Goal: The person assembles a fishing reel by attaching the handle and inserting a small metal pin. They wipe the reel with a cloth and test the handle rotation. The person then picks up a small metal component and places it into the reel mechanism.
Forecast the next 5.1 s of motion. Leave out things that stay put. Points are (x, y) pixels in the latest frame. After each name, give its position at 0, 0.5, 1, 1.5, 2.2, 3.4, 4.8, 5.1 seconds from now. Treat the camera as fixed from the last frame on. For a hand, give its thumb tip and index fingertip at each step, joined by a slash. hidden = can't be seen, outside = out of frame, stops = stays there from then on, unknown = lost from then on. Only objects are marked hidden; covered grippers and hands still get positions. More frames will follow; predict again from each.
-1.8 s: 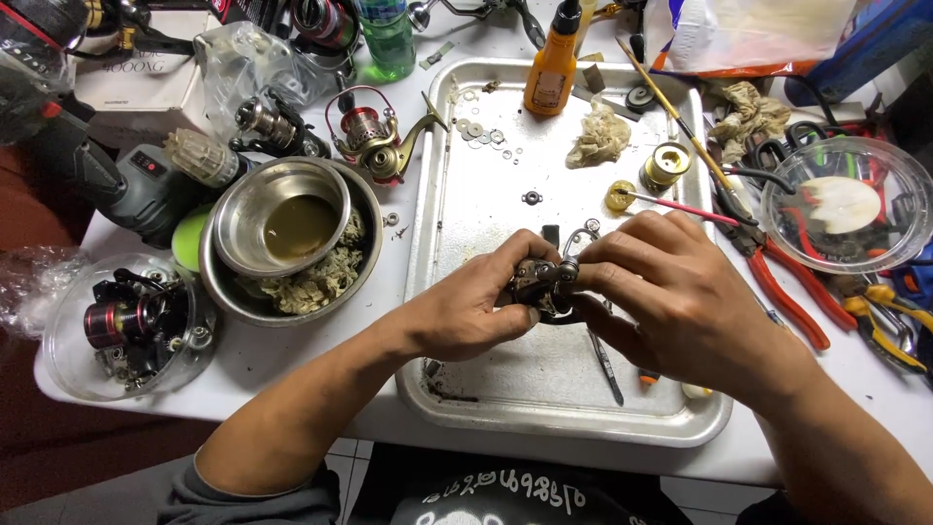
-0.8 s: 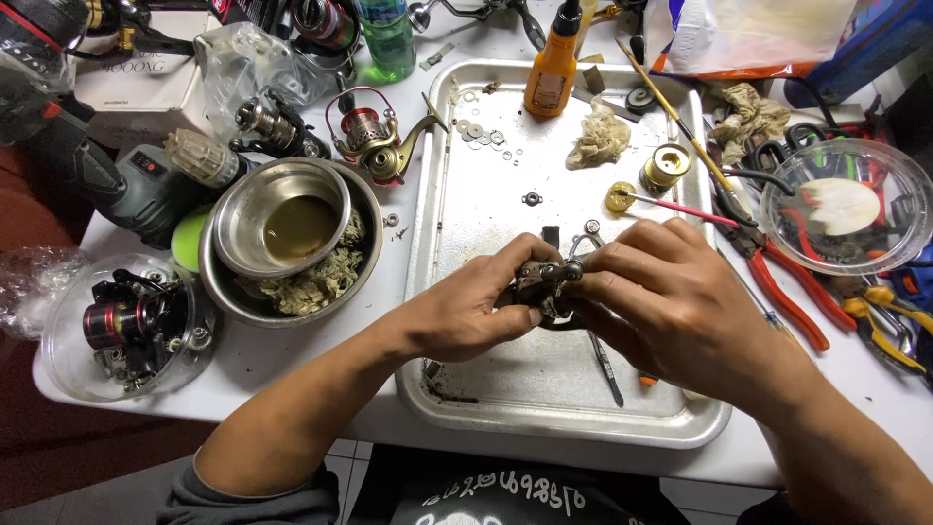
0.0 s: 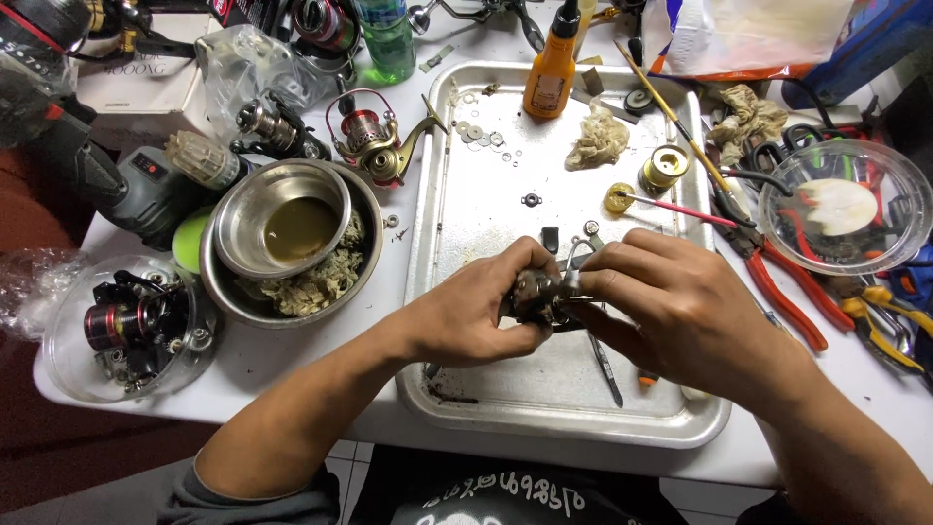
black spinning fishing reel: (541, 295) (544, 294) (531, 265) (511, 223) (514, 224) (544, 266) (552, 270) (549, 258)
left hand: (542, 334)/(550, 289) (539, 332)/(542, 286) (541, 302)/(552, 260) (515, 238)/(527, 212) (503, 248)/(519, 209) (546, 300)/(564, 220) (546, 307)/(564, 252) (542, 276)/(560, 244)
right hand: (570, 307)/(575, 295) (575, 301)/(574, 294) (633, 262)/(649, 210) (830, 152)/(835, 141) (844, 169)/(816, 154) (559, 303)/(555, 238) (557, 309)/(579, 263) (545, 294)/(576, 255)

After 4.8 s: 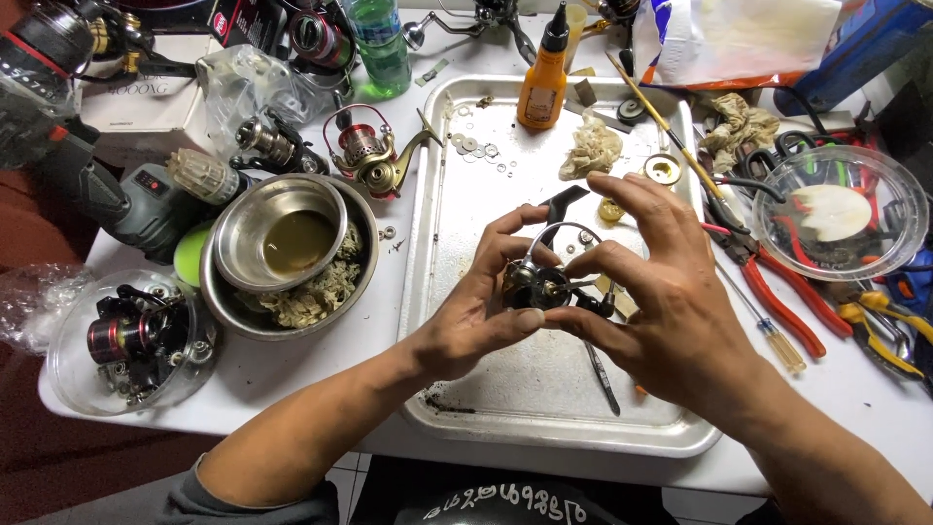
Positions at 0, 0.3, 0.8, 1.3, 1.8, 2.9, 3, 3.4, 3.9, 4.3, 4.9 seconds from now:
black spinning fishing reel: (542, 283) (540, 270) (488, 226) (472, 212) (471, 214) (447, 201) (445, 199) (312, 172) (203, 172) (275, 181) (397, 194)
clear round plastic lid with white patch: (838, 213) (838, 213) (838, 213) (838, 213) (864, 208) hidden hidden (727, 172) (479, 177) (801, 253) (824, 388)
left hand: (535, 320)/(553, 265) (532, 288)/(551, 256) (474, 225)/(506, 188) (459, 223)/(487, 189) (480, 232)/(482, 195) (458, 226)/(459, 179) (453, 224)/(456, 177) (328, 199)/(322, 144) (217, 187)/(188, 124) (292, 206)/(277, 146) (413, 219)/(401, 175)
right hand: (549, 321)/(569, 275) (537, 306)/(567, 267) (746, 151)/(754, 137) (805, 183)/(804, 151) (888, 222)/(894, 214) unknown

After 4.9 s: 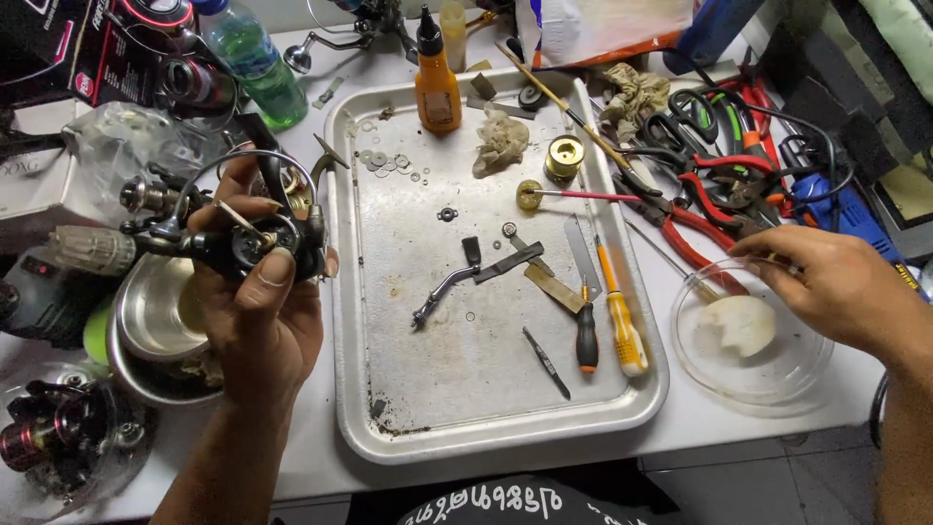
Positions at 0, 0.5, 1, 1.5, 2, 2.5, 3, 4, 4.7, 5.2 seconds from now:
black spinning fishing reel: (262, 241) (357, 295) (198, 409) (223, 366) (239, 297) (340, 239) (392, 257) (382, 258) (389, 257) (391, 258)
clear round plastic lid with white patch: (749, 331) (694, 204) (277, 177) (129, 92) (121, 154) stops
small pliers with curved red and black handles: (729, 185) (729, 185) (729, 185) (729, 185) (729, 185) (729, 185) (729, 185) hidden (774, 108) (760, 141)
left hand: (286, 262)/(265, 219) (379, 320)/(366, 268) (248, 441)/(187, 369) (264, 398)/(218, 329) (269, 313)/(227, 263) (360, 253)/(342, 219) (414, 269)/(400, 236) (402, 271)/(389, 238) (407, 272)/(396, 240) (410, 274)/(399, 242)
right hand: (759, 268)/(739, 253) (725, 125)/(718, 114) (276, 96)/(262, 103) (186, 61)/(183, 66) (186, 93)/(191, 78) (650, 80)/(656, 65) (722, 221)/(726, 218) (680, 183)/(714, 148) (762, 123)/(797, 109) (703, 205)/(718, 191)

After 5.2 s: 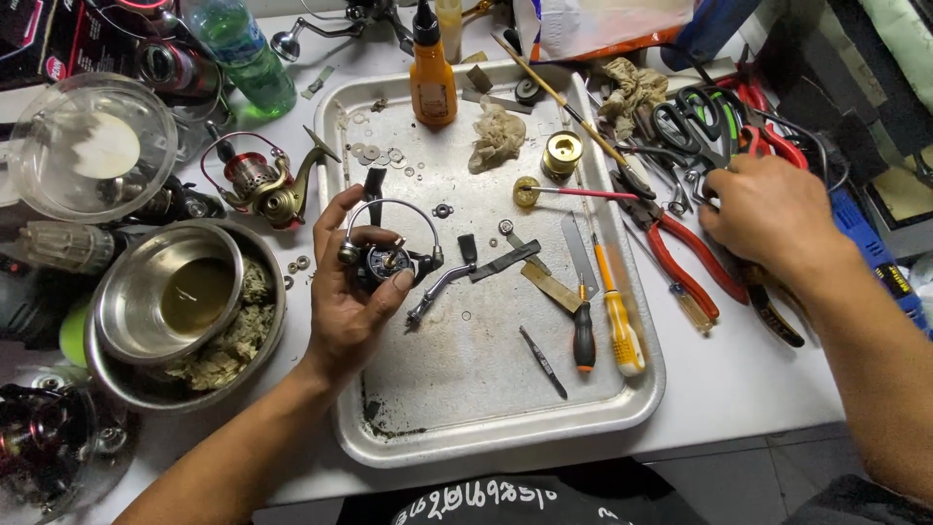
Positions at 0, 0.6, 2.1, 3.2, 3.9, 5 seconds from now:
black spinning fishing reel: (386, 261) (386, 263) (384, 263) (400, 264) (410, 288) (422, 334)
long silver ring wrench: hidden (767, 165) (896, 100) (539, 245) (489, 308) (499, 339)
left hand: (406, 278)/(395, 244) (406, 278)/(395, 244) (406, 278)/(395, 242) (429, 285)/(400, 245) (442, 298)/(402, 260) (444, 352)/(433, 310)
right hand: (699, 206)/(714, 192) (759, 117)/(764, 120) (795, 44)/(828, 41) (565, 262)/(539, 242) (503, 316)/(492, 328) (509, 344)/(522, 366)

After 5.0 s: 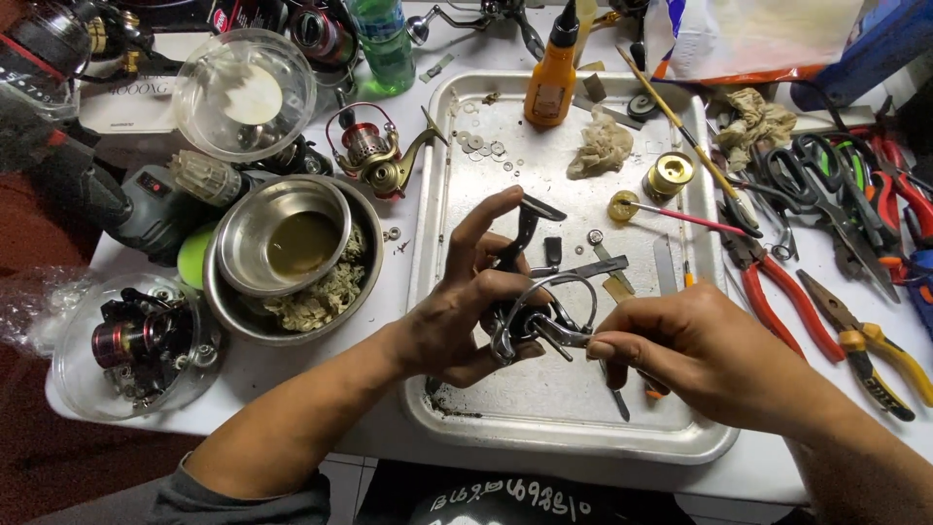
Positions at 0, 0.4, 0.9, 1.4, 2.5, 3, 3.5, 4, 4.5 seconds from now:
black spinning fishing reel: (522, 316) (536, 328) (532, 317) (531, 318) (529, 338) (525, 350) (518, 335) (523, 317) (515, 303)
long silver ring wrench: (586, 340) (595, 351) (610, 348) (633, 367) (604, 352) (597, 364) (660, 348) (701, 202) (825, 280)
left hand: (538, 338)/(539, 296) (542, 362)/(558, 318) (544, 355)/(557, 306) (534, 357)/(557, 307) (542, 389)/(560, 347) (537, 393)/(555, 363) (530, 383)/(547, 346) (524, 366)/(547, 316) (508, 263)/(547, 256)
right hand: (596, 346)/(604, 371) (606, 354)/(610, 368) (623, 352)/(627, 363) (649, 371)/(643, 382) (594, 368)/(611, 366) (590, 385)/(621, 376) (677, 346)/(684, 356) (703, 224)/(712, 218) (787, 212)/(811, 226)

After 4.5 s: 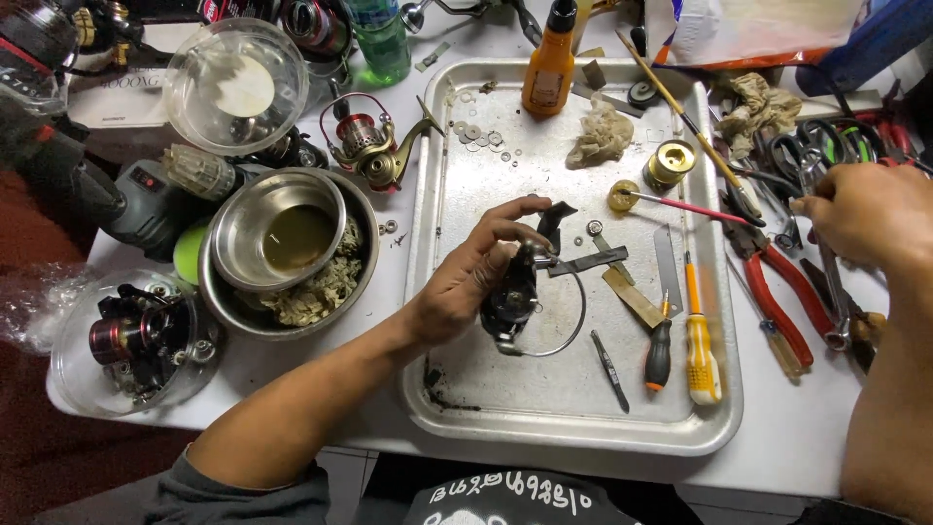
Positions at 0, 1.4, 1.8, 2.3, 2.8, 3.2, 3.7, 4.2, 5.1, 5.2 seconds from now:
black spinning fishing reel: (513, 296) (551, 270) (542, 269) (552, 282) (551, 273) (559, 281) (573, 282) (570, 270) (565, 269) (561, 270)
left hand: (505, 255)/(545, 248) (525, 297)/(558, 217) (555, 312)/(554, 232) (554, 322)/(569, 250) (531, 304)/(558, 231) (529, 315)/(558, 236) (509, 294)/(563, 229) (495, 243)/(530, 212) (496, 252)/(535, 220) (512, 272)/(546, 224)
right hand: (792, 201)/(817, 215) (639, 209)/(624, 254) (625, 231)/(610, 250) (637, 220)/(620, 249) (637, 212)/(619, 241) (638, 208)/(614, 243) (657, 202)/(636, 241) (666, 198)/(642, 232) (662, 202)/(640, 238) (659, 202)/(638, 239)

